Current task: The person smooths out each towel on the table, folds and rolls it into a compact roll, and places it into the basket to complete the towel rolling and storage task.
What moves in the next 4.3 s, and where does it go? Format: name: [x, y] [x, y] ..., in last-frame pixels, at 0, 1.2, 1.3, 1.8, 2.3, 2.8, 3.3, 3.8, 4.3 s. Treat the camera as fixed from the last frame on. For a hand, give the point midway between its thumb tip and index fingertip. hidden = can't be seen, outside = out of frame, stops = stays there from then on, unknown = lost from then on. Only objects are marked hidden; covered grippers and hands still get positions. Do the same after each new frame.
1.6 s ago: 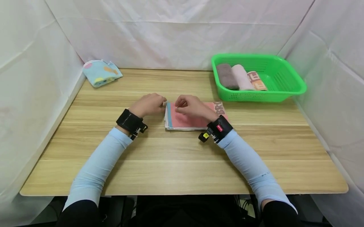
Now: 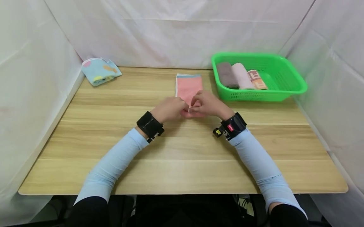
left hand: [185, 114] [184, 106] [184, 107] [180, 111] [186, 108] [188, 110] [185, 116] [188, 109] [186, 111]
right hand: [191, 109] [196, 107] [195, 108] [200, 109] [195, 113] [195, 114] [199, 112] [196, 108] [196, 110]

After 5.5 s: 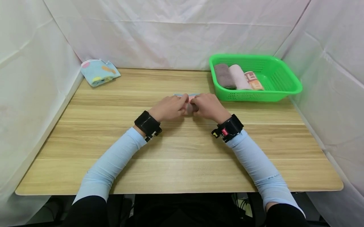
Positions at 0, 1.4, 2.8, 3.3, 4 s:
pink towel with blue stripe: [189, 106] [188, 108] [193, 112] [196, 113] [195, 109]
left hand: [185, 106] [186, 109] [186, 108] [192, 101] [189, 99]
right hand: [195, 110] [192, 108] [193, 109] [192, 109] [189, 106]

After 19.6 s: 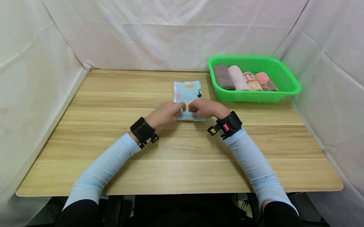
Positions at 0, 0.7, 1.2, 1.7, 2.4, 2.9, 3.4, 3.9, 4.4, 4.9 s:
light blue patterned towel: [189, 100] [187, 99] [187, 100] [186, 101] [186, 103] [186, 105] [186, 108] [185, 108] [187, 111] [187, 113]

